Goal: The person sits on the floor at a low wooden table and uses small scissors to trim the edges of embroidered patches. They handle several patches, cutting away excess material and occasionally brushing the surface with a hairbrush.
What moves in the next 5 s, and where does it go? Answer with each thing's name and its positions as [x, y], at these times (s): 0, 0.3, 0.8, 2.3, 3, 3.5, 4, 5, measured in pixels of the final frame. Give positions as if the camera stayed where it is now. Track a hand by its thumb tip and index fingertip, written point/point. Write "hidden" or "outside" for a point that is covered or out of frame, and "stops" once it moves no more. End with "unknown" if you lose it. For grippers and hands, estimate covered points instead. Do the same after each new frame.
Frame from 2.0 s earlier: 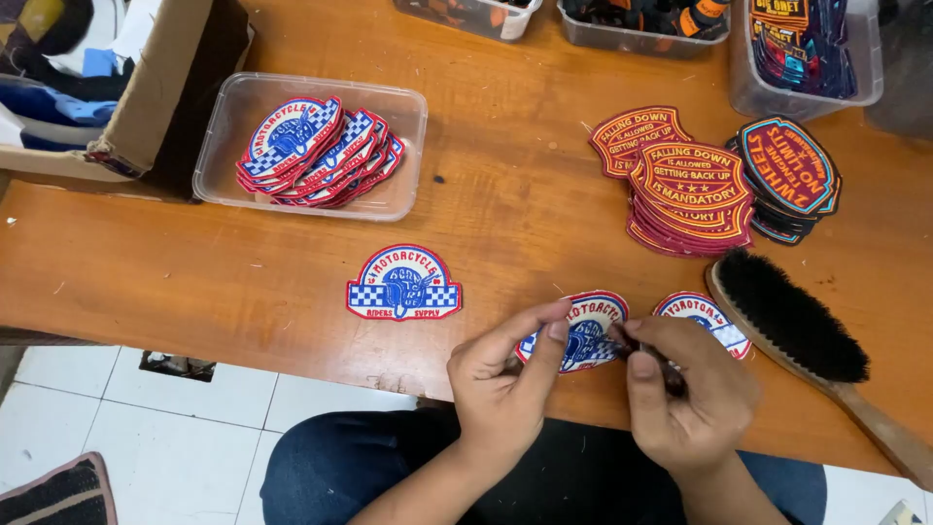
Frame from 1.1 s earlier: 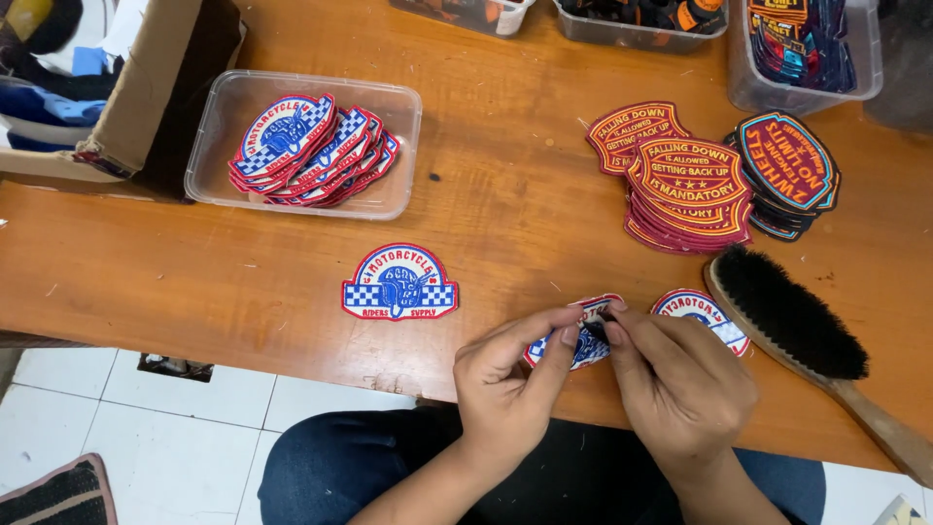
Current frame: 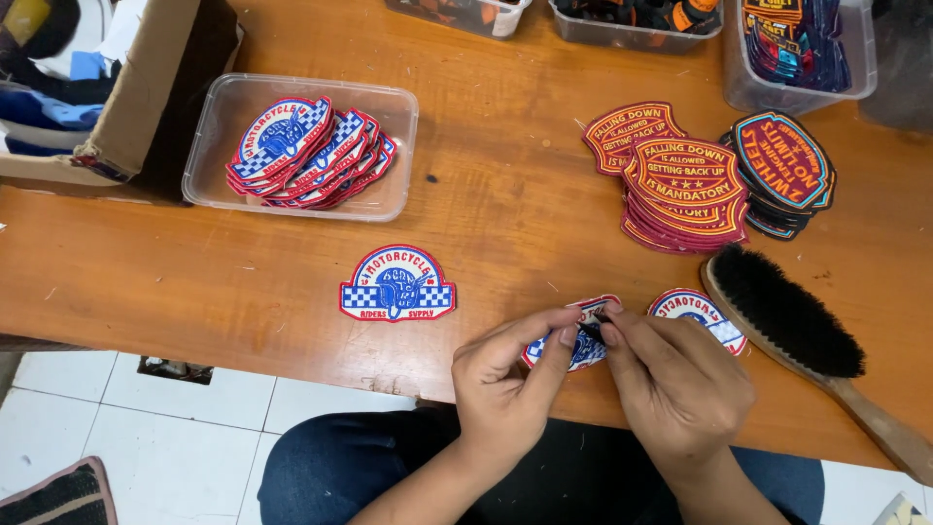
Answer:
small black thread snips: [596, 330] [600, 335] [611, 343] [582, 322] [583, 323] [605, 333] [587, 325] [583, 325]
left hand: [568, 331]/[576, 315] [571, 334]/[579, 315] [579, 338]/[586, 317] [555, 323]/[558, 301] stops
right hand: [609, 323]/[615, 315] [618, 330]/[620, 323] [632, 330]/[625, 321] [587, 332]/[597, 310] [586, 335]/[596, 311] [595, 330]/[606, 315] [587, 333]/[601, 317] [584, 336]/[598, 319]

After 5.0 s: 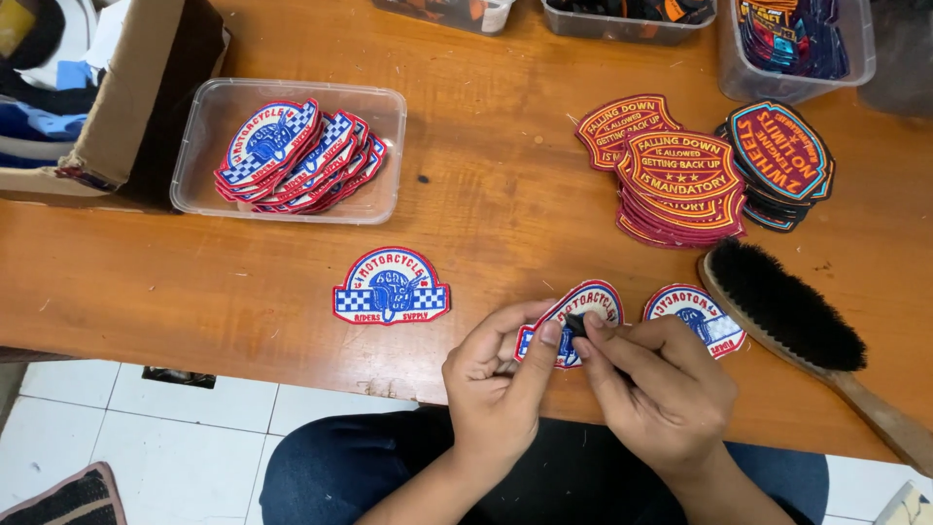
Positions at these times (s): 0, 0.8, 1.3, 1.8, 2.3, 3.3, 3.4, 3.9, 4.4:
red, white and blue motorcycle patch: [573, 325] [573, 330] [568, 346] [573, 339] [567, 313] [538, 287] [566, 311] [554, 302] [545, 303]
small black thread snips: [580, 328] [615, 336] [650, 345] [647, 338] [815, 327] [685, 320] [826, 298] [761, 322] [714, 326]
wooden brush with black bristles: [809, 340] [809, 340] [809, 340] [809, 340] [778, 315] [620, 308] [757, 276] [674, 305] [628, 316]
left hand: [553, 329]/[556, 309] [551, 326]/[555, 310] [555, 317]/[539, 293] [532, 340]/[529, 281] [505, 309]/[523, 261] [474, 290]/[462, 238] [500, 301]/[473, 243] [493, 305]/[465, 243] [486, 311]/[455, 246]
right hand: [582, 338]/[595, 322] [599, 329]/[612, 311] [590, 340]/[639, 289] [595, 328]/[636, 281] [762, 305]/[792, 304] [643, 327]/[657, 326] [769, 285]/[799, 295] [700, 326]/[710, 329] [666, 336]/[683, 344]

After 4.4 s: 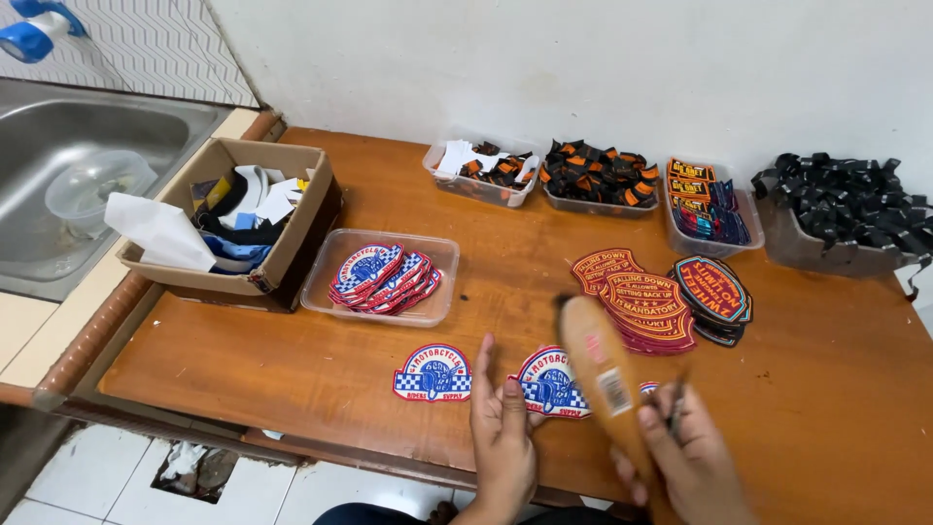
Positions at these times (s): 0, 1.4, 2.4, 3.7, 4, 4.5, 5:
red, white and blue motorcycle patch: [553, 384] [566, 397] [588, 419] [581, 419] stops
small black thread snips: [676, 405] [819, 382] [652, 454] [624, 456] [624, 456] [624, 455] [617, 446]
wooden brush with black bristles: [612, 394] [755, 374] [739, 370] stops
left hand: [510, 382]/[486, 341] [534, 378]/[523, 349] [589, 406]/[591, 401] [581, 401]/[590, 402] [581, 402]/[590, 403] [581, 401]/[592, 398] [578, 400]/[586, 402]
right hand: [643, 412]/[657, 422] [750, 388]/[799, 377] [643, 434]/[617, 438] [612, 427]/[629, 456] [610, 426]/[628, 455] [611, 429]/[625, 453] [604, 424]/[622, 447]

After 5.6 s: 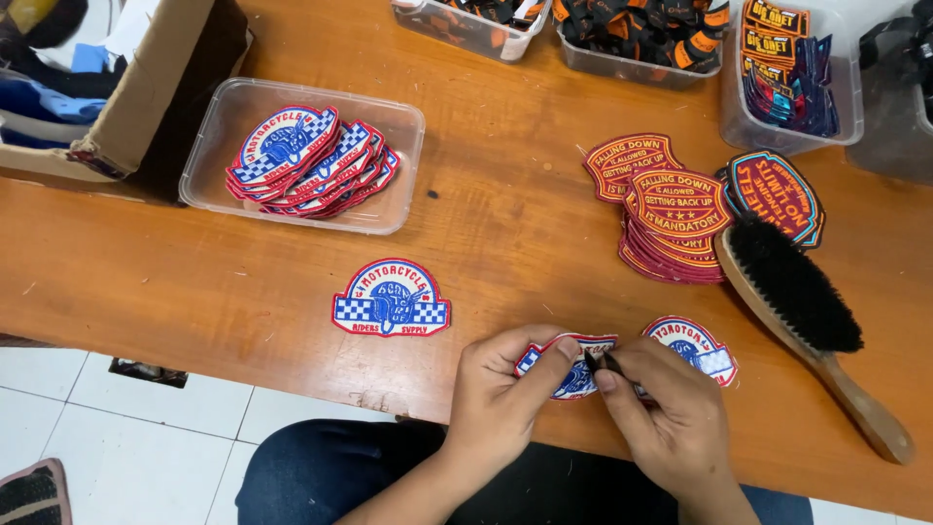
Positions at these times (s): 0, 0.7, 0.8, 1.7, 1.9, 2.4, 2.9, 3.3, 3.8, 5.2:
red, white and blue motorcycle patch: [571, 366] [574, 367] [587, 392] [581, 357] [587, 375] [584, 376] [582, 371] [584, 369] [583, 367] [593, 359]
small black thread snips: [615, 373] [608, 368] [638, 372] [635, 386] [631, 371] [602, 353] [599, 349] [621, 352] [661, 372] [664, 361]
left hand: [570, 344]/[584, 352] [571, 343]/[585, 353] [592, 364]/[606, 369] [566, 333]/[578, 335] [577, 349]/[591, 352] [569, 347]/[582, 345] [568, 343]/[581, 344] [565, 336]/[577, 340] [590, 360]/[573, 339] [590, 353]/[589, 338]
right hand: [601, 373]/[599, 371] [608, 371]/[602, 378] [648, 353]/[640, 378] [607, 382]/[625, 350] [603, 363]/[626, 343] [600, 359]/[610, 337] [598, 356]/[610, 338] [619, 356]/[627, 348] [598, 360]/[644, 319] [607, 355]/[649, 313]

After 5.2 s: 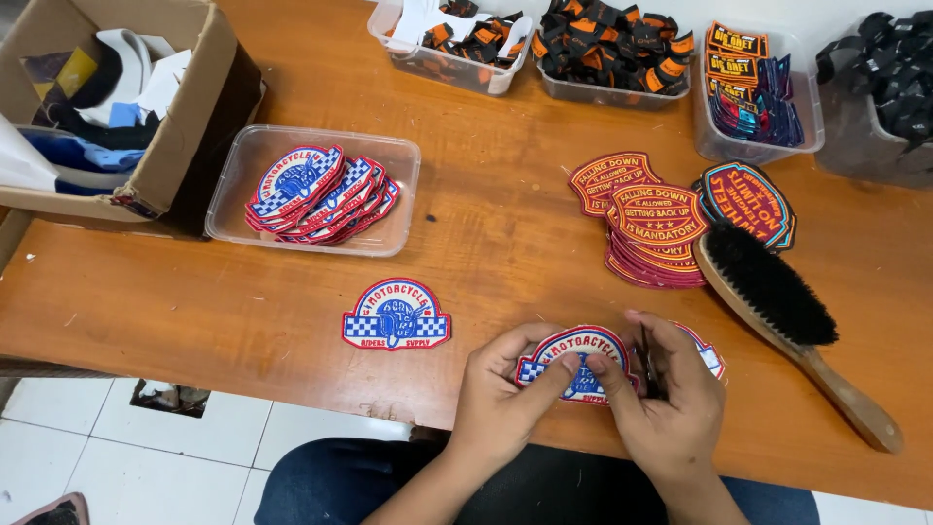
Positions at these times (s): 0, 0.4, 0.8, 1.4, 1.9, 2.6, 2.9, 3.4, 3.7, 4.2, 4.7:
red, white and blue motorcycle patch: [580, 365] [575, 413] [582, 419] [579, 427] [578, 427] [577, 426] [577, 422] [576, 422] [580, 418] [597, 375] [592, 341]
small black thread snips: [647, 363] [637, 385] [629, 397] [624, 403] [622, 404] [623, 397] [621, 394] [620, 396] [628, 398] [661, 362] [670, 364]
left hand: [575, 358]/[573, 344] [582, 397]/[575, 382] [602, 399]/[592, 400] [596, 407]/[598, 400] [596, 407]/[597, 402] [594, 405]/[594, 406] [598, 403]/[597, 397] [598, 403]/[593, 401] [600, 397]/[590, 401] [597, 382]/[598, 388] [566, 365]/[583, 320]
right hand: [594, 360]/[631, 319] [653, 354]/[615, 392] [628, 358]/[622, 414] [616, 365]/[631, 430] [613, 365]/[630, 428] [616, 358]/[636, 430] [614, 358]/[631, 425] [611, 359]/[632, 428] [624, 350]/[621, 413] [622, 351]/[632, 331] [626, 343]/[641, 316]

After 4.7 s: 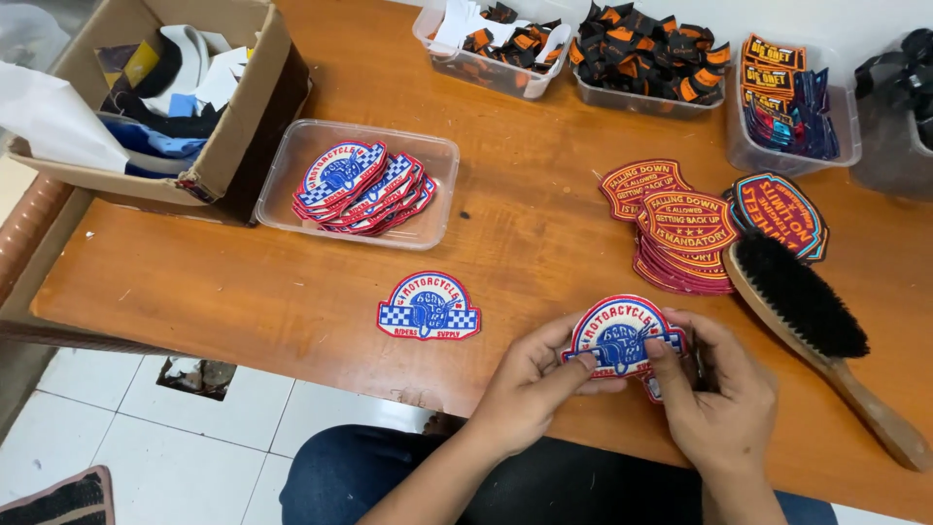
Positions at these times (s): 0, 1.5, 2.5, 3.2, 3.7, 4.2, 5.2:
red, white and blue motorcycle patch: [621, 338] [622, 355] [616, 368] stops
small black thread snips: [698, 365] [647, 365] [633, 371] [631, 373] [632, 373] [616, 368] [616, 372]
left hand: [596, 359]/[613, 317] [611, 369]/[639, 360] [603, 355]/[579, 398] [591, 349]/[558, 396] [592, 349]/[559, 395] [593, 350]/[555, 397] [592, 349]/[563, 401]
right hand: [655, 341]/[671, 316] [628, 356]/[647, 339] [617, 368]/[638, 344] [614, 366]/[632, 346] [614, 366]/[635, 347] [616, 375]/[632, 360] [615, 378]/[631, 361]

